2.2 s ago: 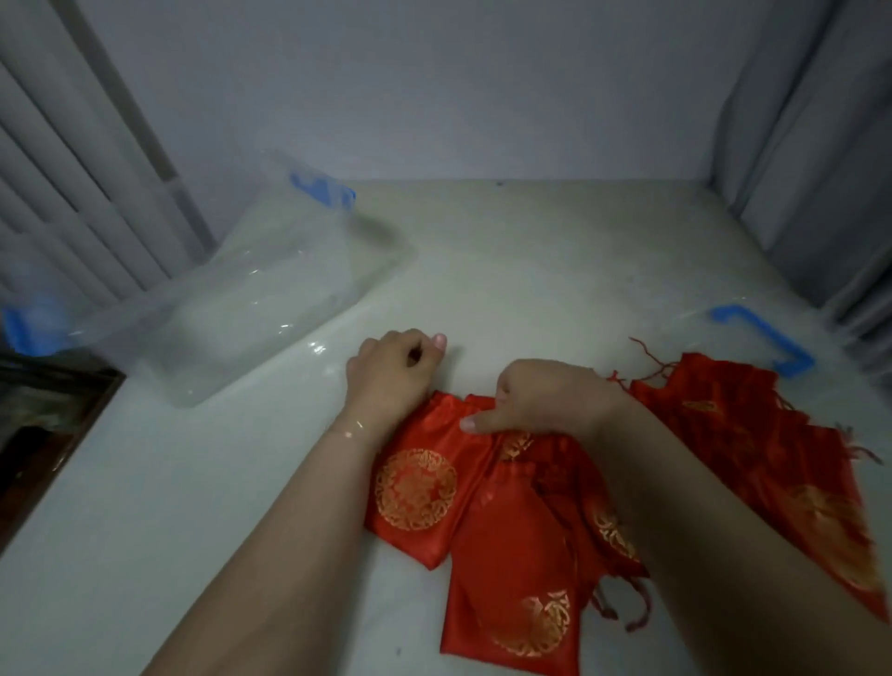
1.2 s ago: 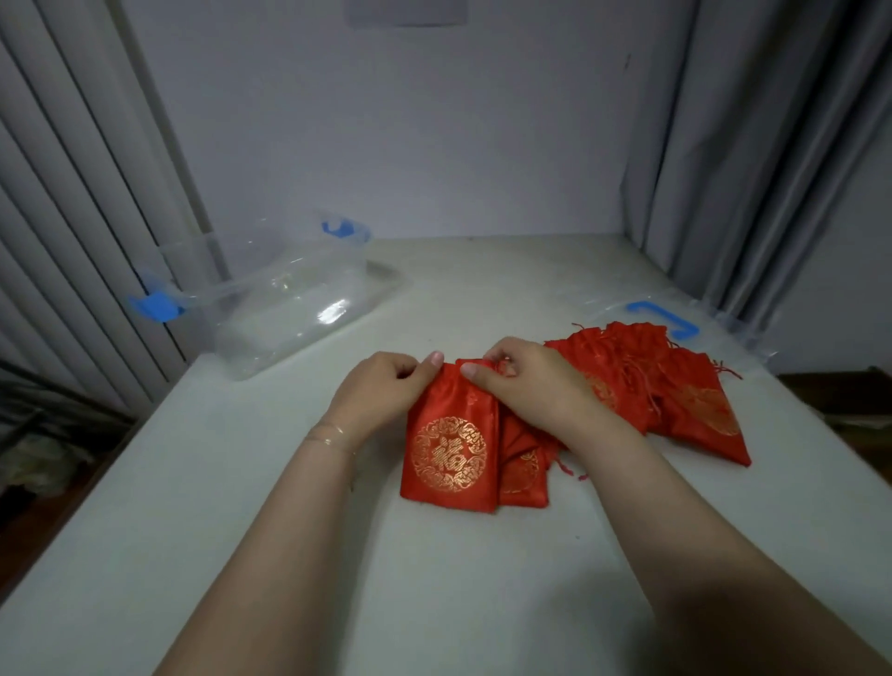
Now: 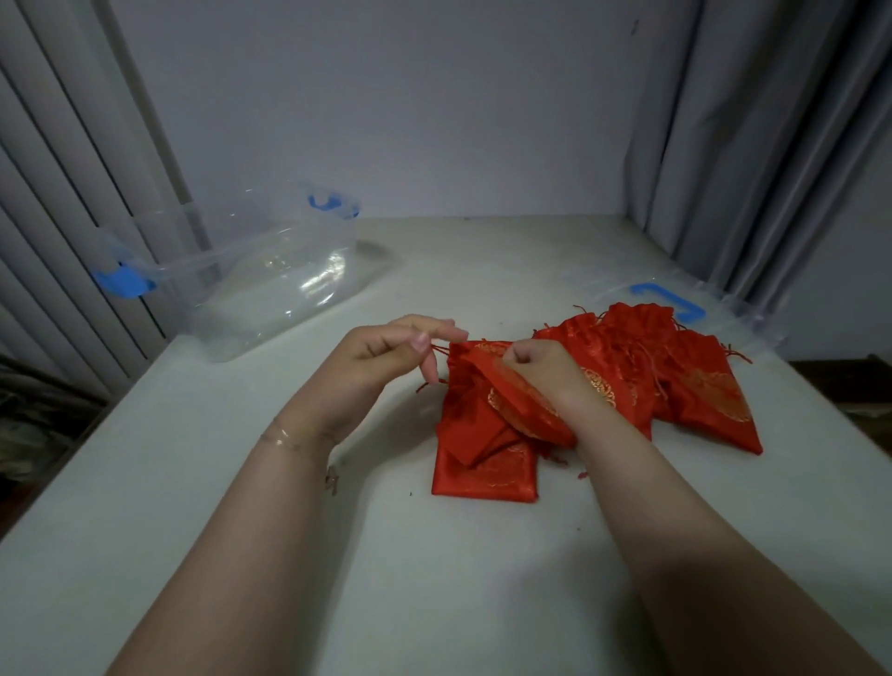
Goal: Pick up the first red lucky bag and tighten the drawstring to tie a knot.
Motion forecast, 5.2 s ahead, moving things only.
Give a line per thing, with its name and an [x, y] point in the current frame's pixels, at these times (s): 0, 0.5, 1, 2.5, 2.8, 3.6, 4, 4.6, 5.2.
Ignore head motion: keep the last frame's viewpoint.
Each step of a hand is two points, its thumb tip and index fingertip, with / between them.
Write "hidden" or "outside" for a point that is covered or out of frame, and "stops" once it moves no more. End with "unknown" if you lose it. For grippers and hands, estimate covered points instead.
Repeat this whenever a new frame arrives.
red satin drawstring bag with gold emblem: [521, 400] [457, 434] [454, 439] [448, 430] [456, 427] [508, 423] [488, 433] [445, 444] [456, 429]
left hand: [432, 332]/[438, 380] [457, 367]/[462, 362] [453, 371]/[472, 371] [464, 364]/[479, 351] [471, 356]/[482, 353] [491, 363]/[474, 369] [482, 350]/[488, 370] [470, 376]/[468, 375] [462, 357]/[466, 346]
right hand: [487, 358]/[509, 376] [480, 342]/[489, 363] [480, 321]/[476, 373] [479, 359]/[469, 351] [483, 367]/[473, 362] [501, 344]/[500, 347] [494, 356]/[492, 350] [466, 363]/[455, 364] [478, 351]/[480, 355]

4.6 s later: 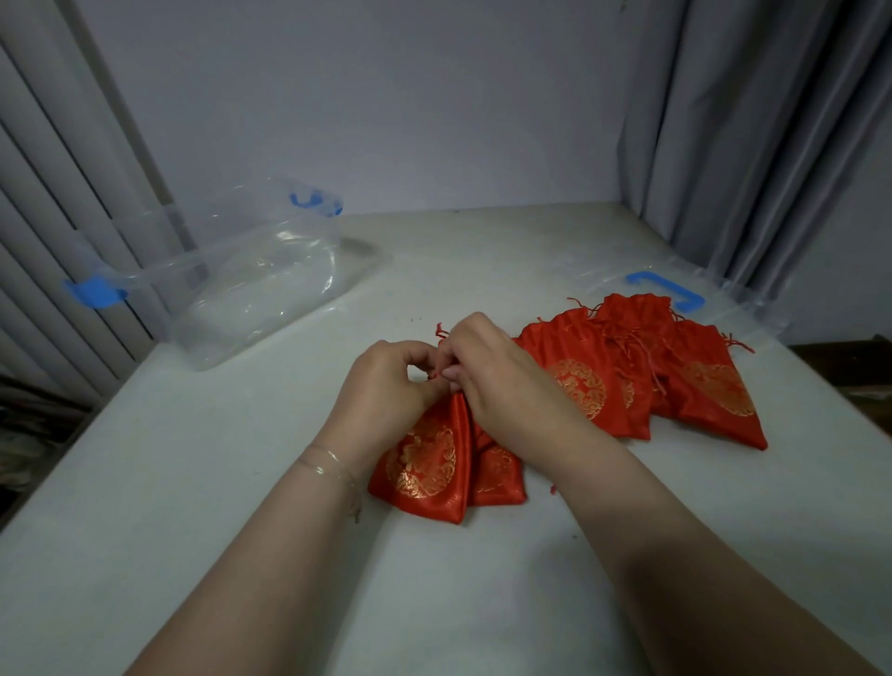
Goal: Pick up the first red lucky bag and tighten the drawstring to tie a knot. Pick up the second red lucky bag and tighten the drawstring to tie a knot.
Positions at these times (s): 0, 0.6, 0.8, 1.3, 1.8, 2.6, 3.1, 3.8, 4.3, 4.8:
red satin drawstring bag with gold emblem: [428, 454] [439, 439] [444, 427] [431, 445] [423, 420] [452, 406] [425, 410] [272, 405] stops
small plain red drawstring bag: hidden [461, 435] [461, 435] [461, 435] [461, 435] [461, 435] [461, 435] [456, 427] [453, 416] [450, 392]
left hand: [456, 379]/[454, 378] [446, 360]/[450, 348] [436, 359]/[436, 348] [452, 371]/[452, 352] [439, 352]/[455, 346] [446, 353]/[453, 353] [422, 347]/[428, 351] [398, 347]/[407, 329] [462, 372]/[459, 368] [433, 340]/[445, 340]
right hand: [451, 366]/[440, 367] [464, 352]/[466, 357] [450, 367]/[459, 374] [460, 364]/[448, 357] [453, 345]/[464, 364] [475, 357]/[475, 354] [467, 347]/[464, 335] [464, 384]/[473, 367] [458, 349]/[462, 336] [460, 349]/[456, 347]

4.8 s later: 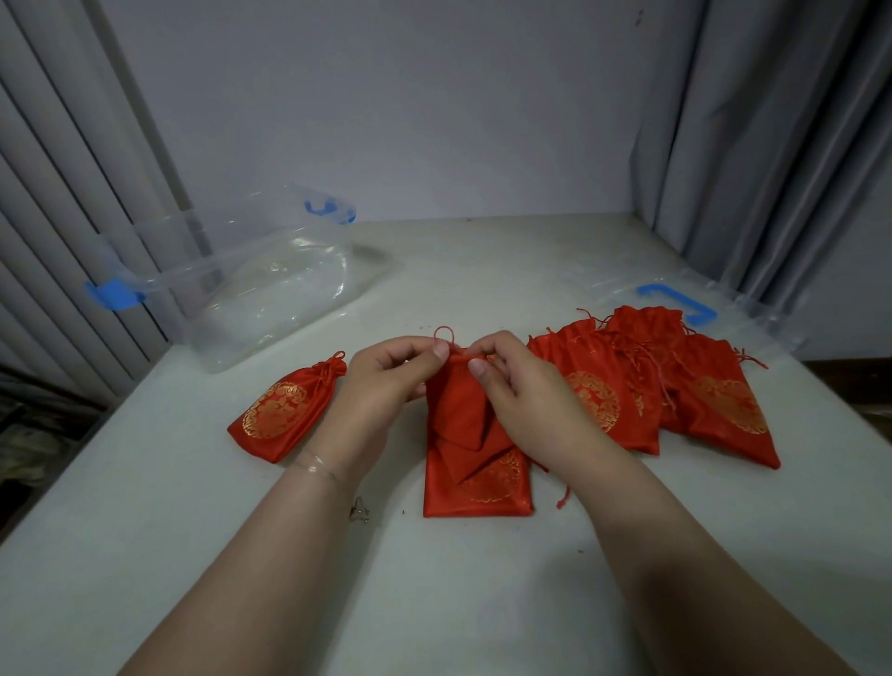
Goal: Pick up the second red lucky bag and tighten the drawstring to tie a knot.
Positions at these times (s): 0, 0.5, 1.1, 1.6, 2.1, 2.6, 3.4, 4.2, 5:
small plain red drawstring bag: [457, 401] [447, 388] [422, 417] [445, 422] [475, 432] [476, 426] [456, 412] [456, 404] [475, 407]
left hand: [442, 349]/[454, 349] [380, 324]/[397, 337] [392, 314]/[403, 332] [462, 377]/[464, 396] [476, 377]/[482, 392] [475, 371]/[480, 384] [460, 369]/[462, 386] [449, 375]/[445, 365] [470, 371]/[469, 368]
right hand: [469, 358]/[465, 356] [467, 360]/[479, 382] [456, 381]/[464, 398] [472, 346]/[460, 364] [484, 330]/[460, 338] [473, 355]/[467, 375] [544, 304]/[536, 279] [484, 355]/[466, 342] [477, 353]/[470, 368]

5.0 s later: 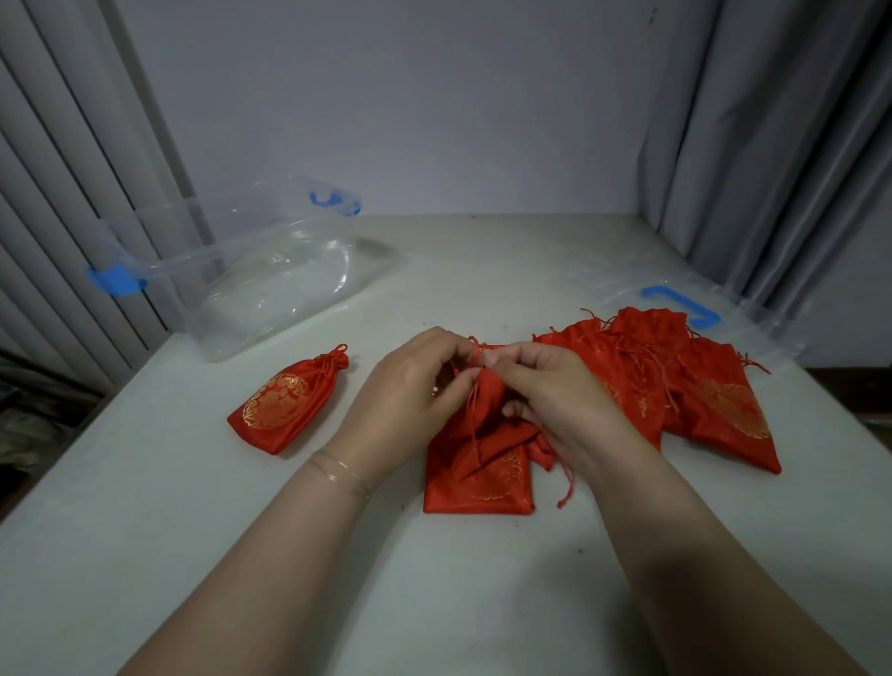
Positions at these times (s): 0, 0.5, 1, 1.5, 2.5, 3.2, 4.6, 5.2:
small plain red drawstring bag: [481, 404] [494, 428] [481, 419] [490, 405] [469, 394] [481, 402] [461, 396] [483, 396]
left hand: [476, 368]/[476, 364] [485, 366]/[485, 364] [461, 362]/[467, 368] [468, 354]/[467, 360] [452, 341]/[460, 344] [453, 368]/[442, 359] [445, 368]/[446, 359] [450, 359]/[469, 350]
right hand: [484, 350]/[476, 365] [492, 381]/[486, 379] [488, 374]/[494, 373] [484, 356]/[487, 361] [475, 351]/[466, 354] [468, 362]/[467, 360] [461, 375]/[470, 397] [461, 362]/[463, 370]

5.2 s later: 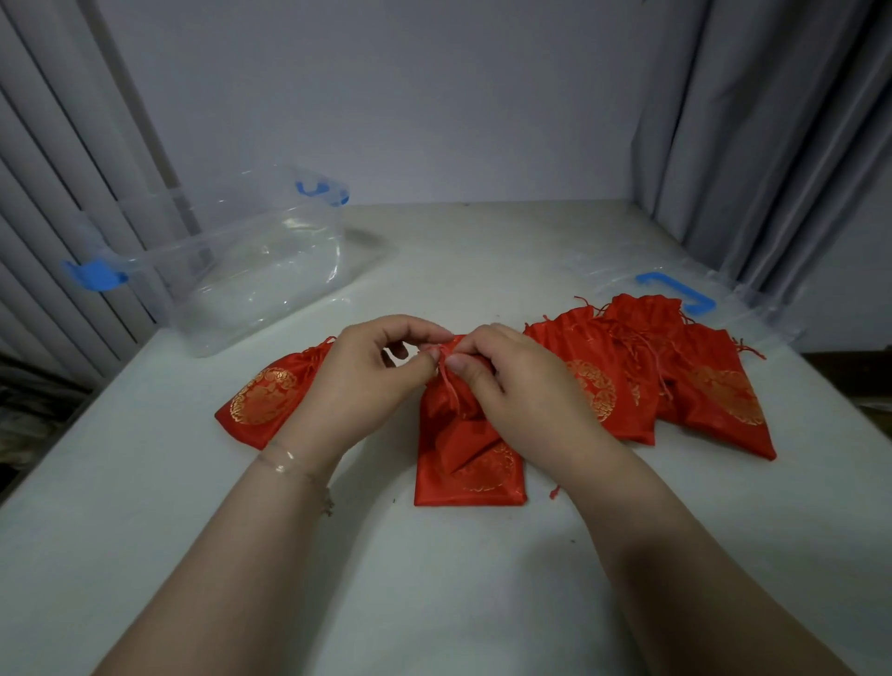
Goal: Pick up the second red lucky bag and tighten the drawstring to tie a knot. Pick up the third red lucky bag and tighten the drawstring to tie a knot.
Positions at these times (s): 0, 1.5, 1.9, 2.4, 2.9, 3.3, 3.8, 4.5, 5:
small plain red drawstring bag: [460, 387] [456, 399] [335, 381] [293, 389] stops
small plain red drawstring bag: [467, 442] [467, 442] [467, 442] [461, 435] [451, 395] [438, 397] [430, 369] [413, 430] [418, 408]
left hand: [437, 350]/[456, 340] [455, 334]/[441, 343] [333, 336]/[321, 329] [468, 392]/[456, 385] [452, 362]/[446, 366] [454, 326]/[447, 368] [381, 295]/[393, 335] [431, 356]/[438, 370] [461, 368]/[463, 369]
right hand: [448, 353]/[451, 361] [477, 345]/[476, 346] [486, 361]/[486, 348] [470, 385]/[483, 355] [478, 331]/[479, 334] [455, 356]/[460, 369] [482, 330]/[486, 350] [459, 344]/[463, 363] [493, 301]/[458, 339]

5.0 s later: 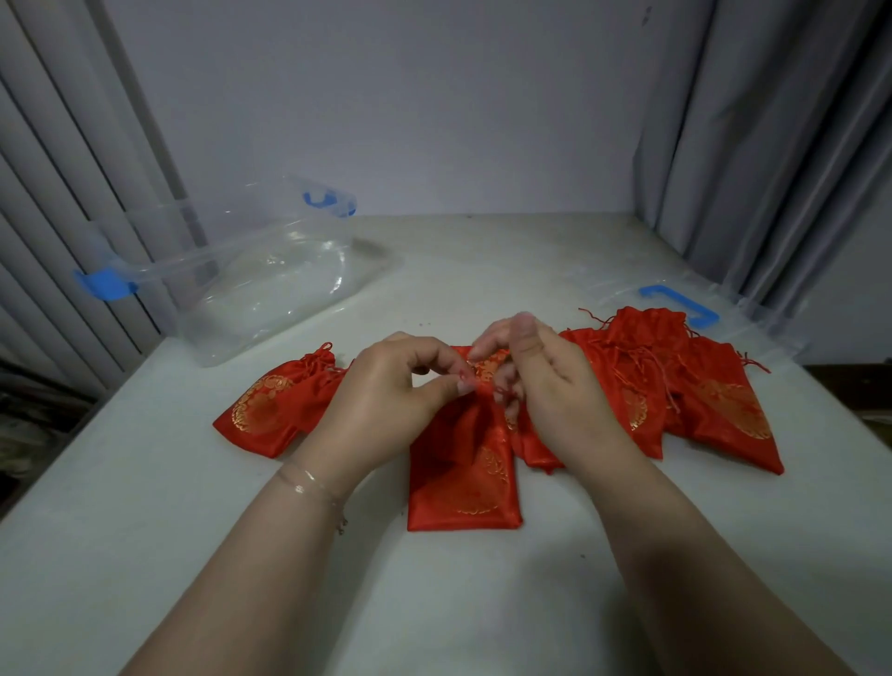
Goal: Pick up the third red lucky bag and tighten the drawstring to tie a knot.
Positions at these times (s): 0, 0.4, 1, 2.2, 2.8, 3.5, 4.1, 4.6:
small plain red drawstring bag: [450, 426] [459, 413] [479, 411] [478, 426] [477, 410] [473, 410] [479, 422] [484, 418]
left hand: [470, 380]/[474, 381] [453, 352]/[454, 357] [451, 365]/[453, 350] [456, 355]/[469, 353] [459, 352]/[447, 365] [461, 327]/[453, 375] [473, 388]/[473, 388] [458, 361]/[464, 353]
right hand: [504, 314]/[469, 351] [467, 362]/[465, 362] [473, 352]/[472, 367] [472, 368]/[466, 359] [493, 360]/[493, 355] [484, 363]/[483, 364] [466, 372]/[449, 369] [474, 362]/[474, 374]

